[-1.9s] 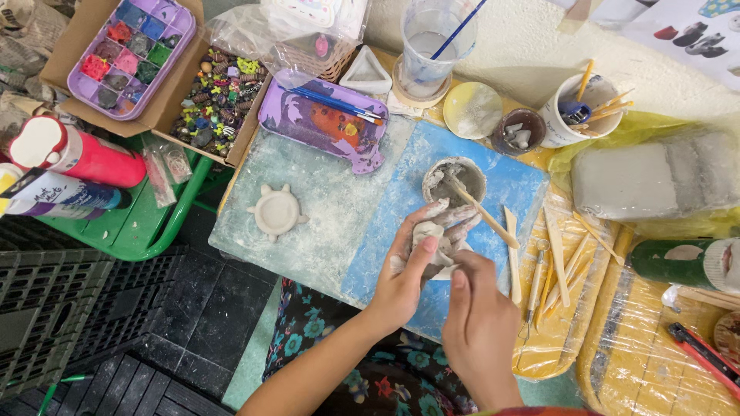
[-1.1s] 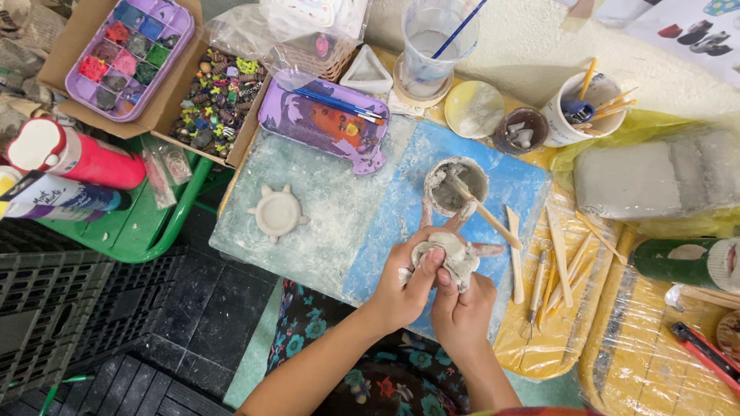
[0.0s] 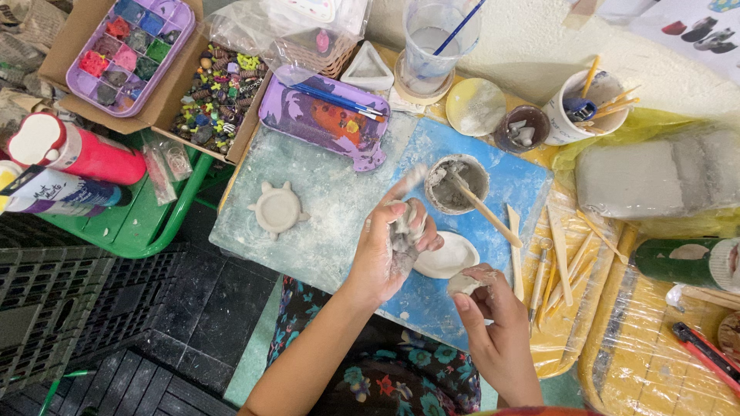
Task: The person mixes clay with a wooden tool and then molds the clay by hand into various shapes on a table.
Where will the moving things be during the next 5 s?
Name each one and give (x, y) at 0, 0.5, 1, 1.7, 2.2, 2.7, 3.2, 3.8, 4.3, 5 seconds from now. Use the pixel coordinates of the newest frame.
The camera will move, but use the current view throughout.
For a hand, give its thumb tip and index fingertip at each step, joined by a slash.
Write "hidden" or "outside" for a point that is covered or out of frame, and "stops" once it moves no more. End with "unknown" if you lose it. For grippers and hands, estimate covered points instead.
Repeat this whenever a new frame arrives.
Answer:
grey clay lump: (404, 235) (412, 249) (409, 235) (423, 231) (428, 241) (384, 243) (386, 201) (421, 180) stops
flat wooden clay tool: (486, 211) (486, 211) (486, 211) (486, 211) (486, 211) (486, 211) (498, 188) (479, 167) (499, 174) (492, 180)
small clay-smeared cup: (457, 185) (457, 185) (457, 185) (457, 185) (457, 185) (457, 185) (457, 185) (467, 167) (466, 171) (466, 173)
soft wet clay clump: (444, 181) (444, 181) (444, 181) (444, 181) (444, 181) (444, 181) (444, 181) (454, 162) (447, 168) (446, 179)
left hand: (401, 202)/(422, 180) (402, 202)/(395, 247) (364, 220)/(427, 171) (429, 231)/(425, 174) (441, 236)/(448, 204) (371, 204)/(379, 248) (432, 207)/(411, 156) (450, 204)/(445, 145) (448, 208)/(446, 144) (447, 209)/(448, 145)
right hand: (456, 295)/(464, 277) (450, 306)/(456, 283) (439, 286)/(444, 272) (446, 273)/(471, 258) (451, 292)/(509, 276) (502, 242)/(546, 225) (506, 217)/(514, 206) (481, 209)/(492, 196) (500, 193)/(501, 185) (510, 188)/(499, 188)

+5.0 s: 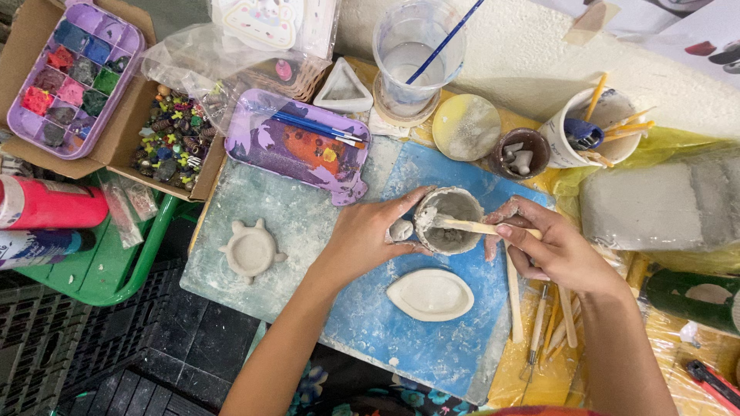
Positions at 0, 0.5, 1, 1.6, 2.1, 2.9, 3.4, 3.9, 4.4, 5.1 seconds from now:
grey clay lump: (401, 230) (402, 233) (405, 235) (408, 238) (408, 235) (415, 240) (397, 233) (391, 225) (347, 250) (369, 281)
flat wooden clay tool: (480, 228) (479, 230) (457, 235) (468, 233) (468, 230) (471, 227) (458, 241) (451, 238) (464, 303) (481, 367)
small clay-smeared cup: (450, 221) (451, 220) (448, 224) (454, 225) (452, 223) (454, 226) (440, 221) (433, 209) (423, 214) (423, 214)
soft wet clay clump: (430, 217) (431, 217) (425, 218) (433, 218) (432, 218) (448, 223) (422, 219) (418, 213) (439, 273) (456, 324)
left hand: (431, 258)/(429, 186) (432, 256)/(430, 186) (441, 269)/(434, 181) (443, 266)/(436, 186) (441, 265)/(435, 188) (431, 259)/(447, 189) (421, 256)/(426, 181) (425, 254)/(412, 170) (317, 194)/(326, 234) (352, 254)/(383, 217)
right hand: (501, 230)/(489, 228) (506, 234)/(493, 229) (468, 237)/(486, 234) (484, 223)/(496, 231) (489, 216)/(502, 234) (505, 236)/(496, 233) (471, 230)/(486, 239) (473, 225)/(481, 244) (479, 298)/(474, 291) (505, 364)/(492, 355)

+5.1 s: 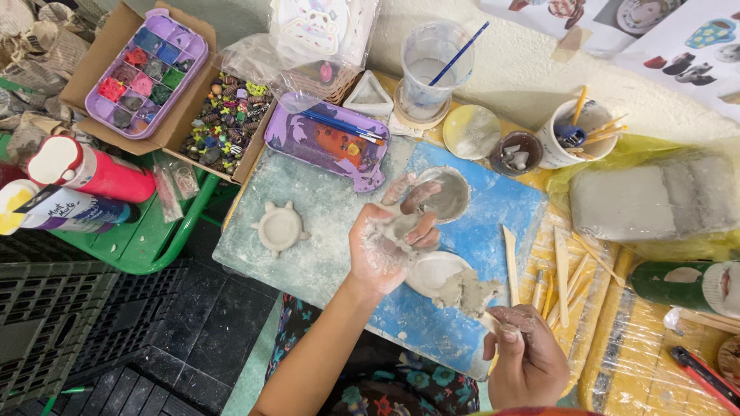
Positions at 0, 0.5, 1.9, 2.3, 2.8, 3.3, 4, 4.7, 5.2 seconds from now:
grey clay lump: (399, 229) (409, 244) (393, 255) (405, 266) (415, 264) (427, 271) (415, 260) (390, 244) (397, 255)
flat wooden clay tool: (490, 320) (458, 285) (449, 299) (439, 299) (475, 285) (474, 284) (469, 288) (467, 213) (467, 213)
soft wet clay clump: (467, 291) (427, 259) (408, 263) hidden hidden hidden hidden hidden hidden
left hand: (386, 207)/(414, 175) (392, 207)/(429, 170) (363, 221)/(402, 198) (378, 213)/(385, 252) (461, 284)/(453, 212) (475, 278)/(476, 277) (460, 261)/(466, 264) (425, 257)/(437, 226) (428, 275)/(422, 255)
right hand: (512, 321)/(500, 314) (463, 291)/(472, 289) (454, 313)/(465, 308) (440, 313)/(446, 306) (492, 307)/(492, 309) (488, 312)/(500, 309) (486, 326)/(500, 322) (466, 237)/(478, 206) (496, 295)/(491, 261)

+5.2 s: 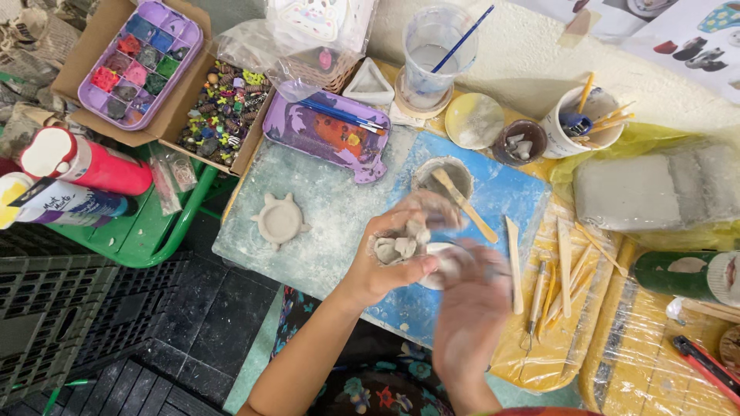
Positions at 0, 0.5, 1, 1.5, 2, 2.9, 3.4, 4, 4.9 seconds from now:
grey clay lump: (399, 246) (440, 268) (467, 268) (474, 279) (480, 283) (458, 288) (417, 271) (482, 261) (448, 258)
left hand: (430, 267)/(424, 246) (466, 289)/(449, 262) (451, 294)/(485, 261) (473, 351)/(493, 230) (470, 292)/(477, 245) (436, 269)/(470, 246) (402, 213)/(412, 266) (432, 284)/(493, 224) (441, 202)/(493, 202)
right hand: (498, 287)/(494, 252) (524, 289)/(441, 245) (476, 278)/(475, 230) (470, 290)/(476, 251) (504, 300)/(532, 256) (472, 279)/(481, 264) (454, 350)/(485, 256) (552, 254)/(521, 188) (460, 276)/(454, 245)

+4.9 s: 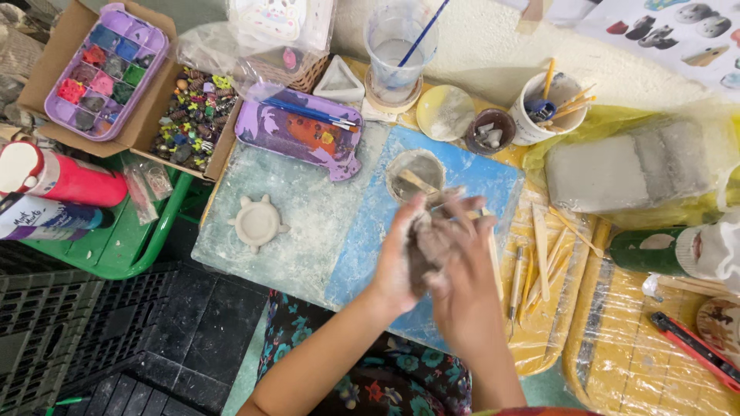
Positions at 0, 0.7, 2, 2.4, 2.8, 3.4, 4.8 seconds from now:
grey clay lump: (423, 248) (418, 255) (417, 248) (427, 266) (426, 264) (411, 242) (434, 258)
left hand: (412, 193)/(465, 189) (403, 218)/(450, 188) (381, 215)/(424, 205) (421, 234)/(448, 204) (400, 229)/(436, 197) (414, 241)/(421, 223) (431, 253)/(441, 220)
right hand: (435, 265)/(429, 235) (405, 299)/(538, 224) (451, 269)/(428, 247) (412, 288)/(433, 259) (424, 275)/(430, 269) (439, 292)/(462, 247) (462, 277)/(439, 263)

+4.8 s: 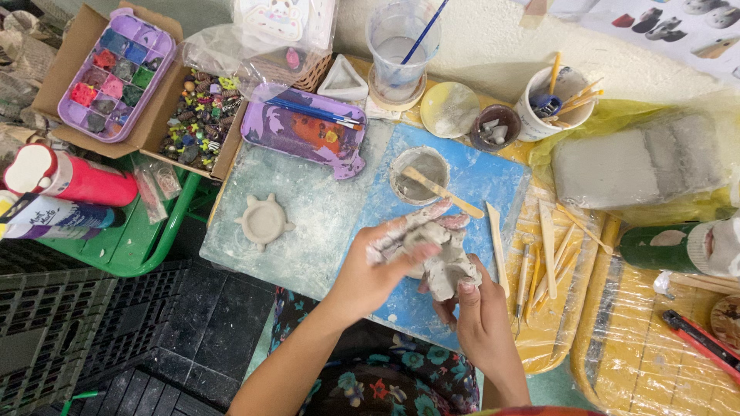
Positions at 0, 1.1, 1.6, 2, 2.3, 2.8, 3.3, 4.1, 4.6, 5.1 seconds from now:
grey clay lump: (437, 257) (452, 251) (467, 272) (450, 279) (437, 276) (423, 271) (431, 269) (478, 279) (465, 280) (463, 282)
left hand: (434, 251)/(444, 218) (436, 278)/(457, 207) (405, 290)/(380, 206) (447, 293)/(466, 259) (436, 281)/(447, 269) (428, 266)/(436, 213) (383, 223)/(431, 213) (474, 317)/(500, 259) (439, 301)/(450, 214) (462, 281)/(481, 251)
right hand: (465, 276)/(443, 262) (462, 278)/(447, 234) (467, 280)/(471, 255) (460, 289)/(463, 261) (449, 282)/(445, 270) (470, 297)/(437, 268) (459, 283)/(452, 256) (477, 286)/(491, 255) (468, 286)/(475, 266) (466, 279)/(458, 267)

